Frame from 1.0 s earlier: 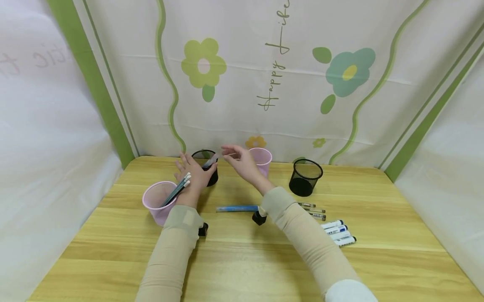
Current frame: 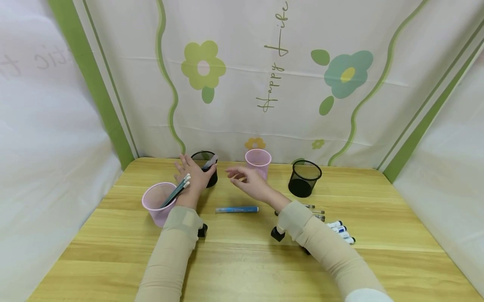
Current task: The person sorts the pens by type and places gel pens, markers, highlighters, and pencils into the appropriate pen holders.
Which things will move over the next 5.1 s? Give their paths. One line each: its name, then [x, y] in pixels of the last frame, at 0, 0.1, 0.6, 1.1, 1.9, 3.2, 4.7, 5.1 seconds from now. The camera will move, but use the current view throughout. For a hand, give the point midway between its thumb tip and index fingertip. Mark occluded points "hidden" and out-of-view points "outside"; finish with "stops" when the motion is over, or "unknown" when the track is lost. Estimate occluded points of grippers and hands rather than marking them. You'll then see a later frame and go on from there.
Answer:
blue highlighter: [237, 210] [237, 210] [237, 210] [237, 210] [234, 210] [238, 197] [231, 151] [228, 142]
right hand: [228, 176] [227, 179] [230, 198] [231, 209] [230, 212] [234, 198] [229, 146] [227, 141]

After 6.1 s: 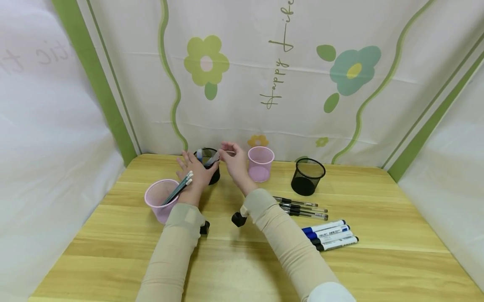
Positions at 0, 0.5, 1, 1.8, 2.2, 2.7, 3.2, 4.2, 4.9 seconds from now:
right hand: [219, 147] [220, 151] [220, 153] [229, 150] [239, 150] [253, 156] [267, 169] [284, 197] [288, 200]

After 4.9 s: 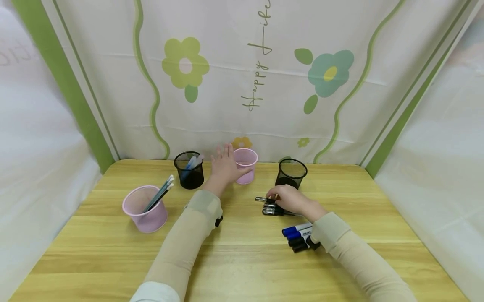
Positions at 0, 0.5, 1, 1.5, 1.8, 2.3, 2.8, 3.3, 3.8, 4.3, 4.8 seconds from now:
black gel pen: [271, 200] [272, 200] [272, 200] [272, 201] [273, 199] [273, 193] [274, 188] [273, 179] [267, 163] [268, 151] [263, 147]
right hand: [272, 201] [272, 200] [272, 201] [273, 200] [273, 197] [272, 192] [270, 183] [270, 171] [268, 155] [272, 142] [267, 140]

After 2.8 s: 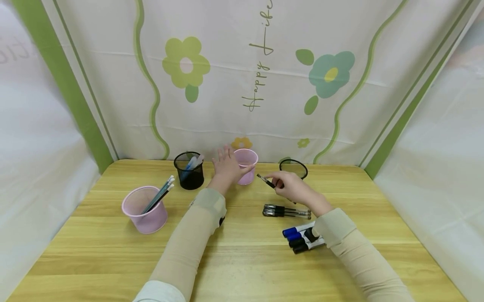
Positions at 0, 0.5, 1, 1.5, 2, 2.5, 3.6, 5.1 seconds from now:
black gel pen: [276, 189] [275, 179] [269, 164] [269, 152] [264, 148] [253, 164] [245, 161] [245, 161]
right hand: [271, 184] [270, 171] [269, 156] [272, 143] [268, 141] [261, 147] [255, 151] [261, 184]

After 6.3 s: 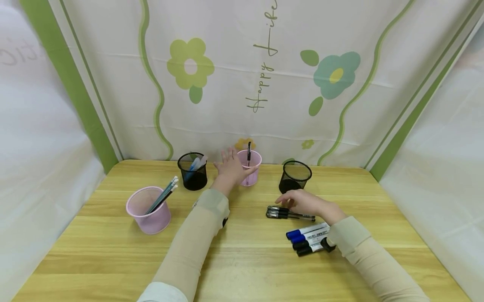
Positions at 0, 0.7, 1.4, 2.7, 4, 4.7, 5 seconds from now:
black gel pen: [287, 211] [288, 209] [289, 202] [281, 163] [264, 147] [245, 162] [245, 162]
right hand: [284, 208] [286, 208] [286, 202] [279, 159] [265, 143] [266, 146] [266, 147]

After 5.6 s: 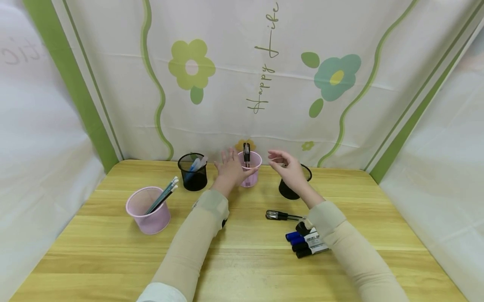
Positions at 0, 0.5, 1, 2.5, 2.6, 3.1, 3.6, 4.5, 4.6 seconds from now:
black gel pen: [290, 216] [290, 216] [290, 216] [290, 216] [290, 216] [288, 215] [288, 212] [286, 199] [285, 196]
right hand: [269, 157] [273, 172] [280, 193] [285, 213] [285, 213] [284, 213] [283, 211] [282, 199] [280, 195]

